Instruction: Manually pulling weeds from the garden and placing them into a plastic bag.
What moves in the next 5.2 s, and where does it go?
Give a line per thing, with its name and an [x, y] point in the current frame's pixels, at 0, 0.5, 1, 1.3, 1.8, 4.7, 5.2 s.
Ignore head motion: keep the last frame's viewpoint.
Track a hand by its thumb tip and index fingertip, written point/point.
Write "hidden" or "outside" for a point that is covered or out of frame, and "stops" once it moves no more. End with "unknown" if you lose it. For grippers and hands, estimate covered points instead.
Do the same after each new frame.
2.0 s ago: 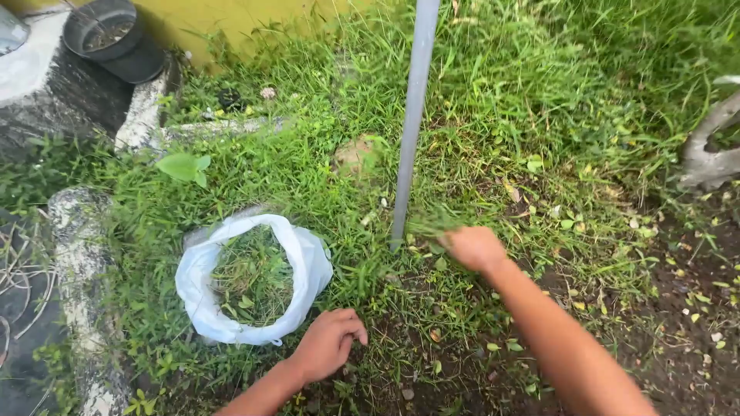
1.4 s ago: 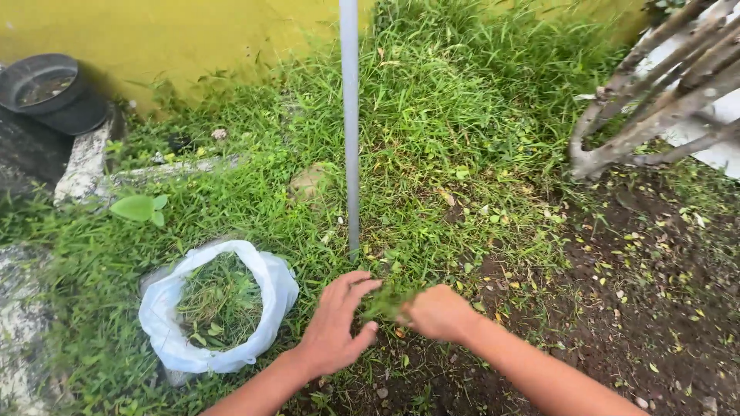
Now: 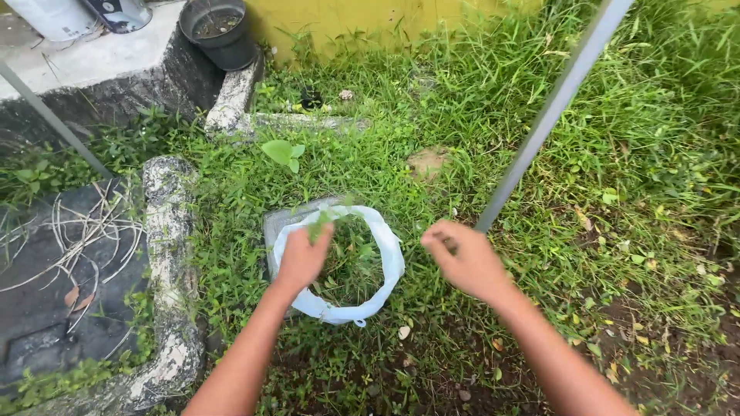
white plastic bag: [340, 265] [341, 268] [332, 268] [365, 282] [568, 293] [517, 271] [570, 269]
bunch of broad-leaved weeds: hidden hidden hidden hidden hidden [646, 164] [738, 189]
left hand: [331, 226]/[328, 241] [373, 259]/[359, 251] [355, 267]/[338, 232] [312, 279]/[311, 281] [481, 262]/[497, 268] [476, 258]/[477, 247] [517, 222]/[516, 217]
right hand: [424, 243]/[423, 245] [400, 253]/[401, 251] [386, 257]/[388, 257] [411, 281]/[416, 284] [677, 298]/[671, 321] [642, 171]/[675, 153] outside

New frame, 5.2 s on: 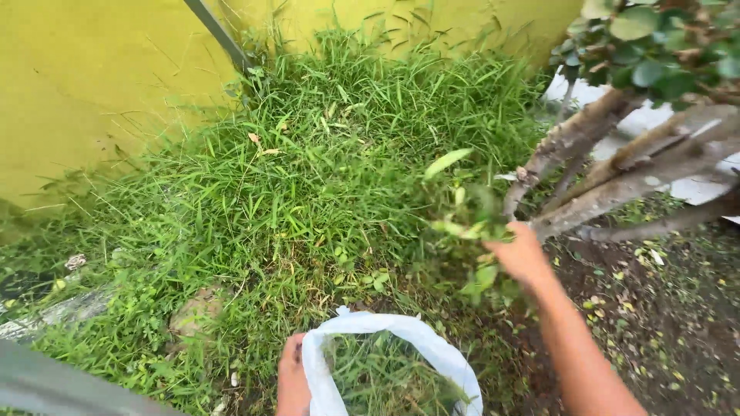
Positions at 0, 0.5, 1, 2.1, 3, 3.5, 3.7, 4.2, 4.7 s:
white plastic bag: [390, 372] [398, 395] [395, 385] [367, 415] [361, 402] [349, 401] [354, 405] [359, 408] [358, 401]
bunch of broad-leaved weeds: [474, 231] [523, 259] [362, 403] outside outside [353, 400] [359, 401] [389, 415] [388, 409]
left hand: [315, 351]/[318, 340] [334, 395]/[306, 366] [312, 371]/[307, 345] [276, 377]/[279, 356] outside outside [386, 387]/[375, 393] [392, 411]/[387, 398] outside
right hand: [486, 242]/[488, 232] [523, 257]/[527, 236] outside/[367, 394] outside/[302, 411] outside/[434, 400] [444, 415]/[437, 390] [449, 405]/[438, 385] [457, 363]/[448, 359] [458, 336]/[452, 344]

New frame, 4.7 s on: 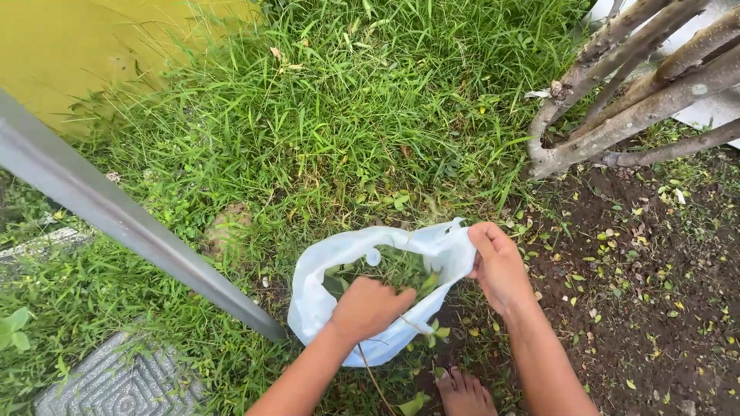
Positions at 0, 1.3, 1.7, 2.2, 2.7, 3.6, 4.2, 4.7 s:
white plastic bag: [377, 295] [359, 278] [362, 278] [371, 289] [369, 285] [352, 292] [331, 294] [333, 280]
bunch of broad-leaved weeds: [405, 295] [375, 274] [377, 262] [386, 268] [370, 268] [370, 268] hidden hidden
left hand: [400, 304]/[400, 299] [384, 255]/[369, 265] [392, 244]/[371, 235] [399, 274]/[403, 260] [390, 272]/[392, 262] [367, 260]/[370, 252] [350, 291]/[348, 268] [347, 286]/[344, 265]
right hand: [474, 230]/[468, 237] [452, 214]/[448, 224] [452, 221]/[448, 232] [444, 235]/[452, 221] [273, 392]/[340, 281] [423, 225]/[425, 230] [371, 261]/[368, 252] [486, 244]/[496, 232]

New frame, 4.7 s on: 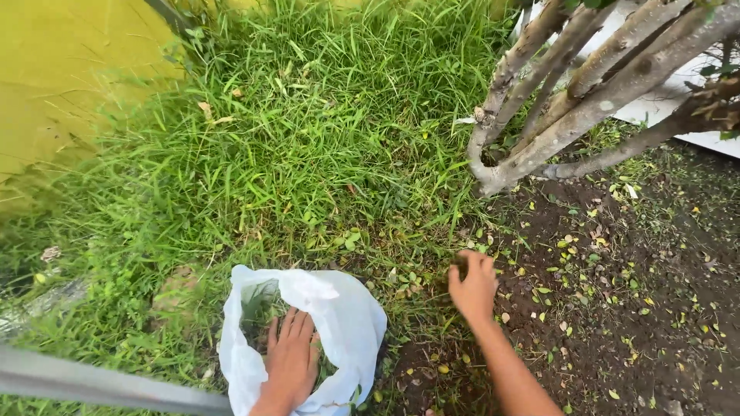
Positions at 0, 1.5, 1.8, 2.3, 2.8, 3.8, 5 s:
long stem with pale narrow leaves: hidden hidden hidden hidden hidden [331, 169] [319, 137]
left hand: [315, 338]/[311, 315] [311, 346]/[307, 331] [314, 344]/[309, 323] [315, 340]/[310, 325] [318, 333]/[313, 319] [326, 333]/[321, 316] [326, 351]/[331, 315]
right hand: [453, 268]/[462, 254] [403, 220]/[415, 199] [400, 241]/[410, 223] [394, 208]/[416, 191] [410, 227]/[422, 203] [341, 181]/[342, 180] [421, 141]/[460, 142]

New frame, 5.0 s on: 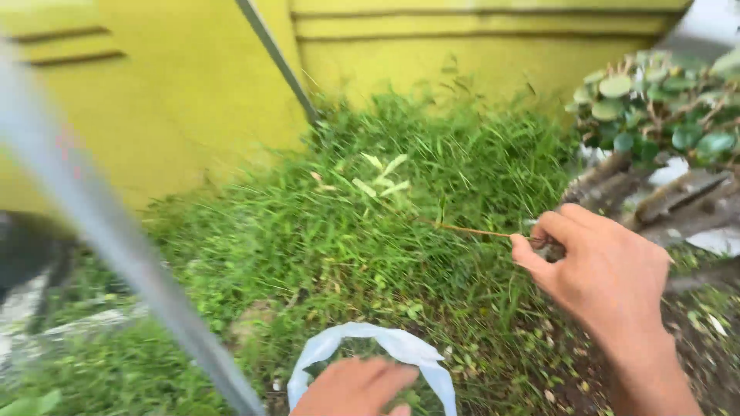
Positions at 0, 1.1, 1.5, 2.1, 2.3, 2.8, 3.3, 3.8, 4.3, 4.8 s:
long stem with pale narrow leaves: [434, 222] outside outside outside outside outside outside outside [42, 404] outside
left hand: [394, 404]/[401, 372] outside outside outside outside outside outside outside/[7, 342] [89, 415]/outside outside
right hand: [513, 239]/[544, 246] outside outside outside outside outside outside outside outside outside

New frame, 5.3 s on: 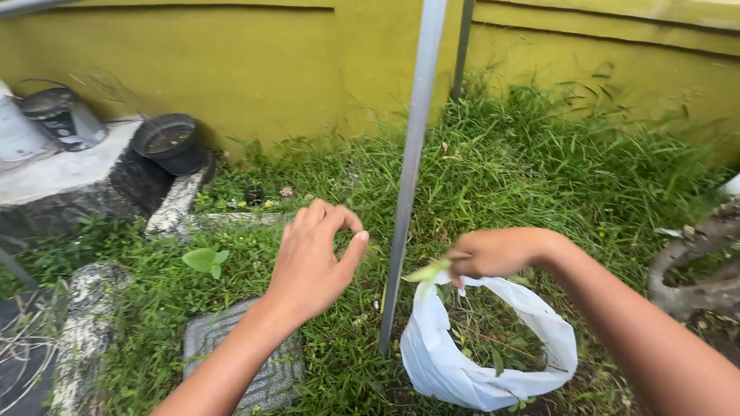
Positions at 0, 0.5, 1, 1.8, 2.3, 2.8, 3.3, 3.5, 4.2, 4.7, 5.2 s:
white plastic bag: [488, 342] [488, 342] [488, 342] [488, 342] [488, 342] [484, 328] [479, 329] [483, 331] [494, 333] stops
long stem with pale narrow leaves: [434, 269] [451, 300] hidden hidden hidden hidden hidden hidden hidden hidden hidden
thin twig with small leaves: hidden hidden hidden hidden [581, 334] [581, 334] [581, 334] [562, 347] [540, 297] [547, 305] [523, 287]
left hand: [363, 237]/[353, 230] [430, 292]/[425, 293] [499, 341]/[498, 300] [473, 347]/[466, 309] [513, 335]/[514, 299] [491, 322]/[488, 306] [535, 357]/[532, 329] [520, 368]/[518, 358] [510, 299]/[504, 304] [516, 311]/[504, 319] [502, 301]/[491, 307]
right hand: [455, 273]/[463, 287] [457, 310]/[454, 295] [470, 319]/[465, 312] [492, 328]/[494, 283] [513, 328]/[502, 313] [548, 363]/[542, 337] [552, 362]/[549, 352] [555, 359]/[550, 348] [547, 354]/[543, 332] [556, 334]/[553, 332] [564, 341]/[559, 339]

